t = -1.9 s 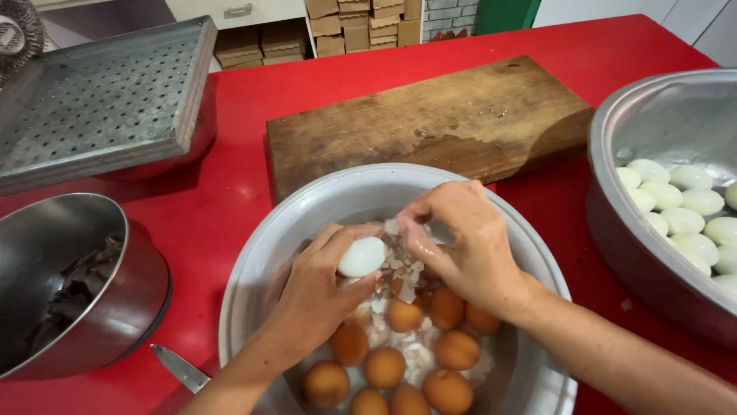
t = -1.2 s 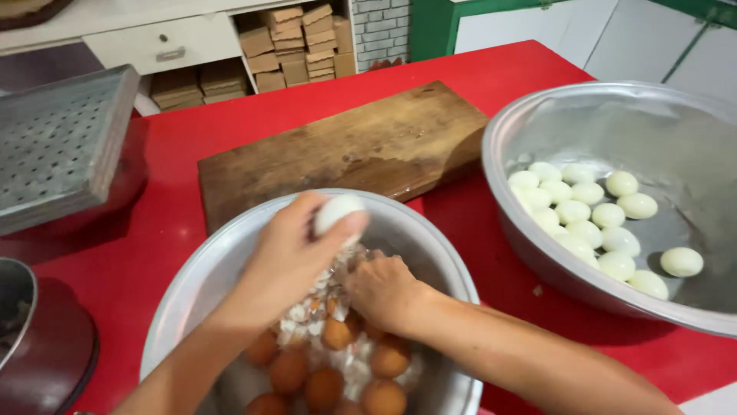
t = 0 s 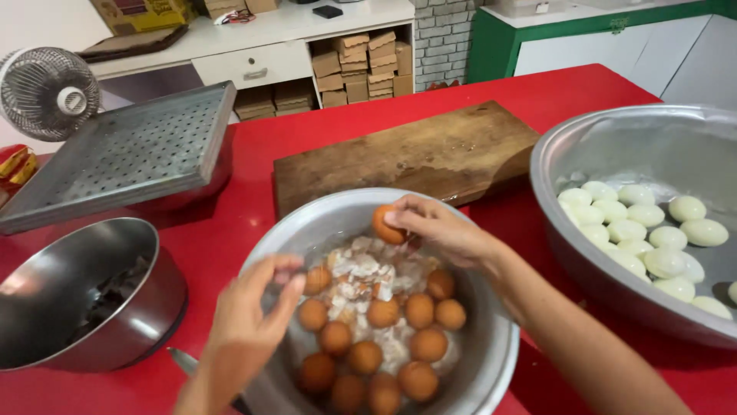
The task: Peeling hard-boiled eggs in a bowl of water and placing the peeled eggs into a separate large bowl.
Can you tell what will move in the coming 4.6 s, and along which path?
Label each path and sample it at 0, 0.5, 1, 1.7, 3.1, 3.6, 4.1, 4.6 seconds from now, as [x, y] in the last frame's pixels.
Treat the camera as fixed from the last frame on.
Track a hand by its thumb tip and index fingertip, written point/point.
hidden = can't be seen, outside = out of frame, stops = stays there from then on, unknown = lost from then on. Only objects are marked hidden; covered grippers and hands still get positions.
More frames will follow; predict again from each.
brown egg: [389, 224] [358, 249] [368, 246] [381, 241] stops
brown egg: [317, 372] [317, 372] [317, 372] [301, 343] [457, 147] [460, 143] [456, 157] [460, 146]
left hand: [298, 284]/[300, 266] [293, 342]/[289, 325] [248, 308]/[264, 287] [264, 307]/[280, 286] [290, 314]/[294, 300] [287, 317]/[290, 299] stops
right hand: [389, 217]/[389, 220] [354, 248]/[357, 239] [375, 275]/[339, 260] [307, 377]/[278, 330] [450, 162]/[461, 140] [451, 158]/[471, 138] [452, 175]/[459, 149] [452, 167]/[458, 138]

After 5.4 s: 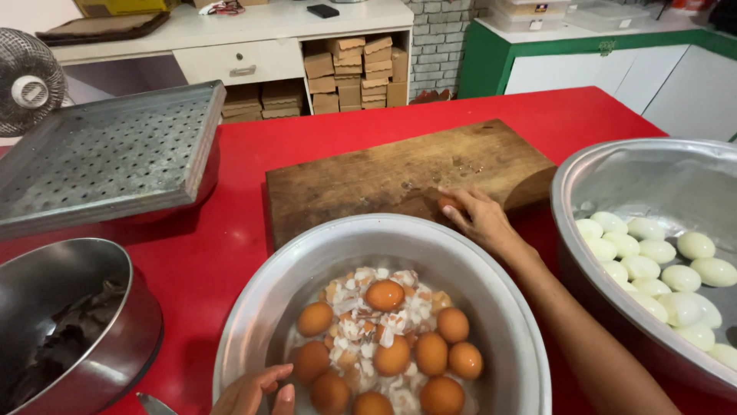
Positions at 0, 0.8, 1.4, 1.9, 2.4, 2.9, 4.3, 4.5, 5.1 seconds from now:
brown egg: [449, 203] [454, 202] [464, 198] [421, 220] [403, 223] [387, 230] [380, 225] [373, 225] [387, 222]
left hand: [283, 384]/[288, 366] [283, 382]/[290, 366] [284, 387]/[288, 364] [293, 386]/[295, 365] [306, 383]/[300, 365] [302, 388]/[297, 367] [308, 389]/[301, 369] stops
right hand: [447, 209]/[442, 189] [445, 217]/[451, 191] [453, 206]/[476, 186] [428, 246]/[408, 200] [409, 240]/[379, 233] [398, 252]/[372, 216] [377, 244]/[356, 221] [371, 240]/[353, 224] [384, 248]/[361, 227]

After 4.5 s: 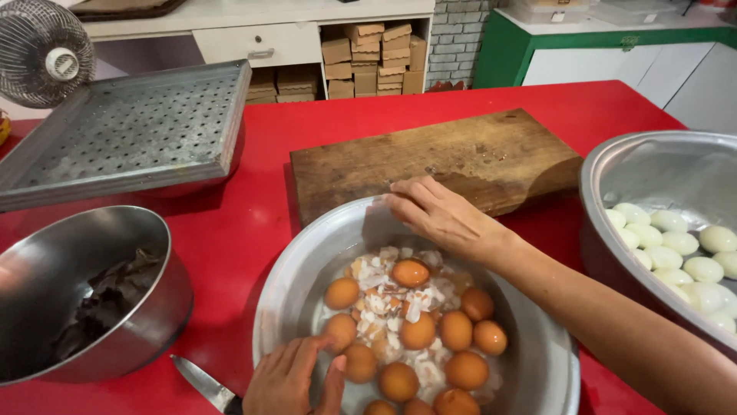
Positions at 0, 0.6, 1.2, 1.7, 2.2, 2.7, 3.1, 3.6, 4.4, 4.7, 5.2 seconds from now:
brown egg: [403, 202] [415, 200] [417, 212] [420, 186] [418, 204] [440, 168] [478, 180] [468, 180] [472, 172] [476, 171] [413, 241]
left hand: [338, 358]/[332, 340] [340, 356]/[332, 338] [339, 357]/[333, 337] [343, 356]/[334, 338] [341, 357]/[335, 338] [340, 356]/[333, 339] [338, 358]/[331, 337] [330, 354]/[328, 337] [332, 355]/[329, 337] [333, 357]/[329, 337] [386, 333]/[360, 264]
right hand: [400, 216]/[384, 199] [410, 227]/[389, 204] [427, 231]/[398, 194] [416, 206]/[413, 165] [428, 228]/[407, 184] [434, 182]/[435, 155] [461, 192]/[483, 157] [461, 193]/[464, 162] [458, 183]/[477, 162] [466, 180]/[476, 157] [407, 262]/[405, 237]

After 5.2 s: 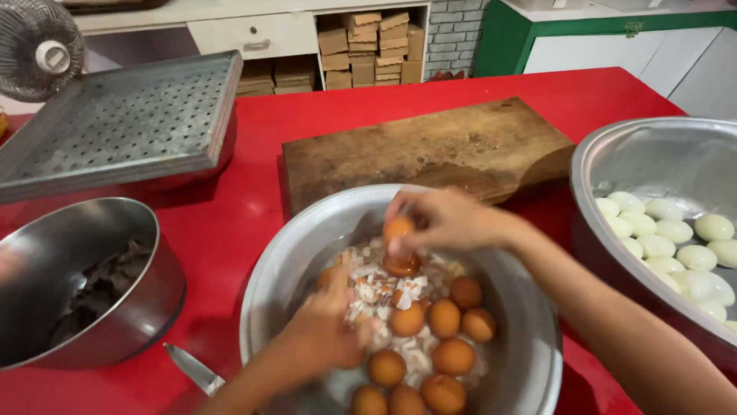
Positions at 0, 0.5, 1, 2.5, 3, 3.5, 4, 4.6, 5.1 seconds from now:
brown egg: [400, 231] [362, 275] [356, 251] [359, 250] [357, 245] [363, 262] [362, 230] stops
left hand: [374, 322]/[348, 254] [376, 295]/[358, 266] [369, 266]/[357, 242] [378, 265]/[367, 235] [375, 257]/[360, 227] [368, 280]/[358, 249] [373, 233]/[369, 217] stops
right hand: [393, 251]/[392, 226] [390, 277]/[398, 272] [363, 253]/[365, 239] [374, 235]/[375, 235] [372, 233]/[373, 232] [387, 255]/[388, 254] [374, 221]/[373, 221] [383, 222]/[379, 224] [383, 222]/[379, 224]

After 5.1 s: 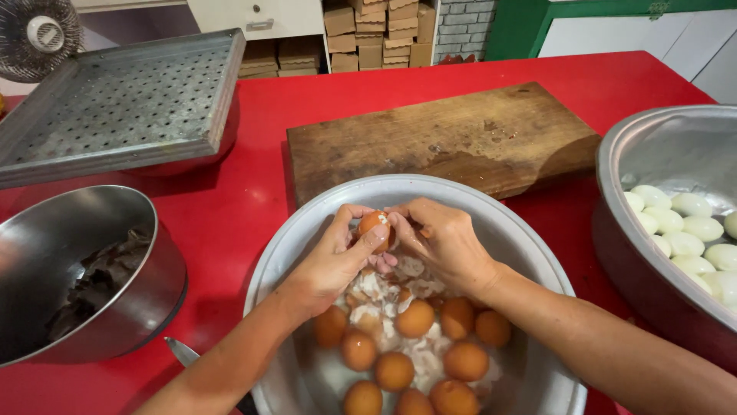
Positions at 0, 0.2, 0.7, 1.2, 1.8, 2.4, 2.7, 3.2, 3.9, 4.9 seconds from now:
brown egg: [374, 231] [377, 229] [368, 224] [369, 262] [371, 233] [369, 232] [369, 230] [367, 228] [367, 269] [366, 240]
left hand: [383, 228]/[378, 216] [381, 222]/[381, 213] [381, 231]/[362, 206] [382, 275]/[359, 253] [378, 229]/[387, 216] [373, 227]/[380, 217] [372, 227]/[378, 212] [369, 224]/[373, 207] [376, 280]/[366, 256] [365, 216]/[373, 227]
right hand: [396, 217]/[392, 219] [398, 211]/[393, 209] [390, 218]/[385, 214] [388, 267]/[390, 266] [392, 233]/[393, 227] [391, 223]/[395, 224] [395, 212]/[393, 224] [395, 215]/[392, 220] [404, 257]/[403, 253] [384, 227]/[381, 225]

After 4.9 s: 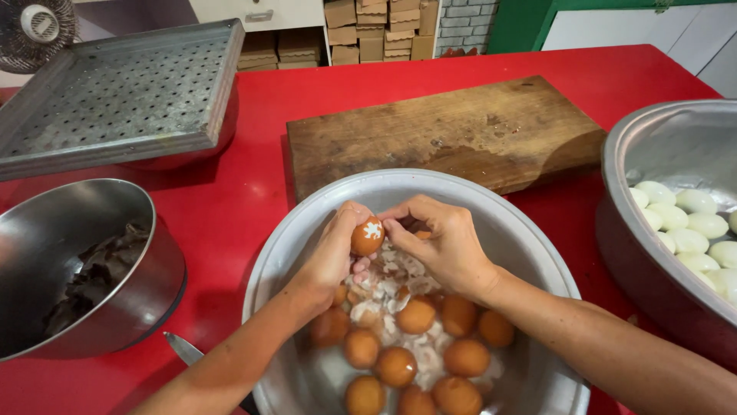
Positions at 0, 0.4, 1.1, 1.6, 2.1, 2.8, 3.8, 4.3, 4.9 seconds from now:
brown egg: [366, 235] [366, 235] [358, 240] [362, 241] [360, 240] [371, 250] [362, 243] [370, 243] [354, 220]
left hand: [366, 211]/[374, 222] [367, 212]/[373, 221] [366, 209]/[369, 237] [369, 213]/[377, 229] [369, 212]/[375, 226] [379, 229]/[380, 249] [363, 206]/[389, 227] [388, 231]/[376, 234] [349, 198]/[367, 209]
right hand: [385, 222]/[382, 220] [385, 222]/[385, 222] [374, 236]/[373, 222] [381, 227]/[376, 227] [388, 222]/[389, 224] [393, 233]/[387, 231] [380, 223]/[374, 226] [386, 221]/[393, 229] [386, 210]/[389, 208]

